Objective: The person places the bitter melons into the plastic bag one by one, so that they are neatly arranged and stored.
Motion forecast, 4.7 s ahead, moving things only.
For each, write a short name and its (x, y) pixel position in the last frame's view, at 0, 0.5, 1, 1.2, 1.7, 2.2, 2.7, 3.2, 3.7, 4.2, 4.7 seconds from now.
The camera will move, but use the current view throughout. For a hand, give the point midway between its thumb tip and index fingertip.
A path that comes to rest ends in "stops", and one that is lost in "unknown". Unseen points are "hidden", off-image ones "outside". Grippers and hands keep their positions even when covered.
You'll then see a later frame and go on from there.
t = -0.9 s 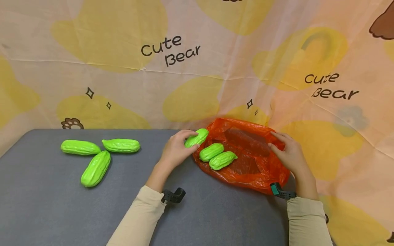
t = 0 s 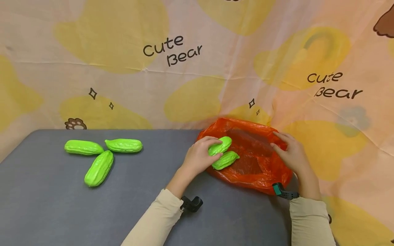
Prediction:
green bitter melon: (220, 146) (236, 148) (242, 154) (243, 156) (242, 162) (241, 165) stops
left hand: (221, 149) (238, 150) (244, 156) (244, 158) (243, 164) (243, 167) stops

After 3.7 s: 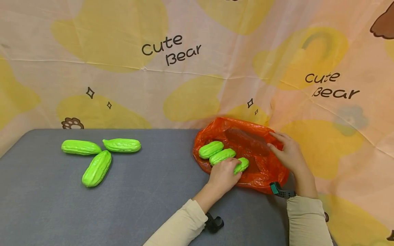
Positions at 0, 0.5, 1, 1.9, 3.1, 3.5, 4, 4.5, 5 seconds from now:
left hand: (239, 169) (239, 168) (241, 169) (238, 164) (184, 151) (153, 150) (108, 144) (97, 150) (94, 153)

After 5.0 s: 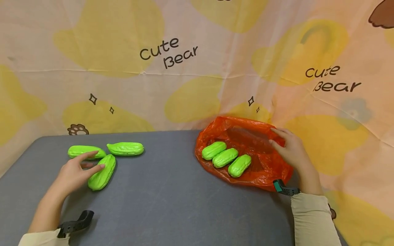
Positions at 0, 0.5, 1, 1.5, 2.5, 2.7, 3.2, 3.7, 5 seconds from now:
green bitter melon: (102, 172) (102, 172) (103, 172) (106, 170) (151, 150) (162, 146) (183, 141) (201, 138) (220, 144)
left hand: (98, 158) (97, 161) (105, 164) (108, 161) (153, 144) (163, 140) (185, 136) (203, 132) (223, 138)

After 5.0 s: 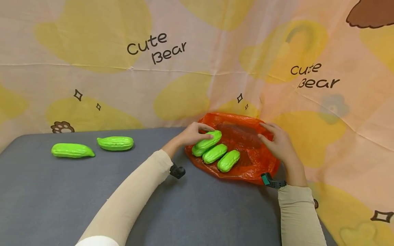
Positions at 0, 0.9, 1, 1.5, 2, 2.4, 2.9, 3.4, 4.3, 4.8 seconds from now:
green bitter melon: (209, 140) (225, 150) stops
left hand: (212, 134) (229, 143) (230, 143) (228, 144) (225, 143) (213, 137) (191, 131) (169, 119) (129, 121) (119, 132)

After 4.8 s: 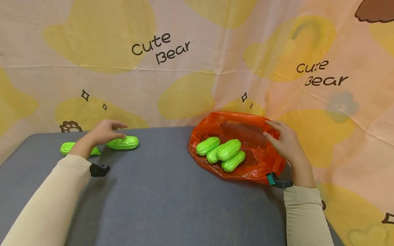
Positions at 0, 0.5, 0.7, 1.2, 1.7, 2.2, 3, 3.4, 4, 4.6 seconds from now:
green bitter melon: (122, 143) (123, 143) (123, 146) (124, 148) (124, 148) (126, 148) (142, 141) (155, 138) (177, 135) (198, 133)
left hand: (124, 132) (125, 135) (128, 137) (131, 137) (127, 144) (128, 143) (142, 138) (155, 135) (178, 134) (199, 132)

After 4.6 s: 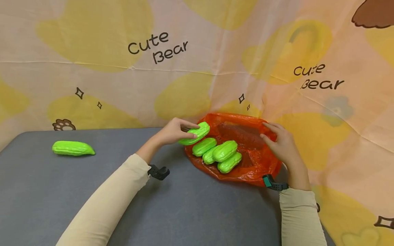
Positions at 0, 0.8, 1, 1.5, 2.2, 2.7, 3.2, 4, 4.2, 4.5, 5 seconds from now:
green bitter melon: (195, 134) (203, 134) (204, 135) (208, 139) (211, 142) stops
left hand: (196, 133) (205, 133) (206, 134) (210, 137) (213, 141) (214, 142) (206, 138) (179, 131) (170, 131) (157, 129) (132, 128)

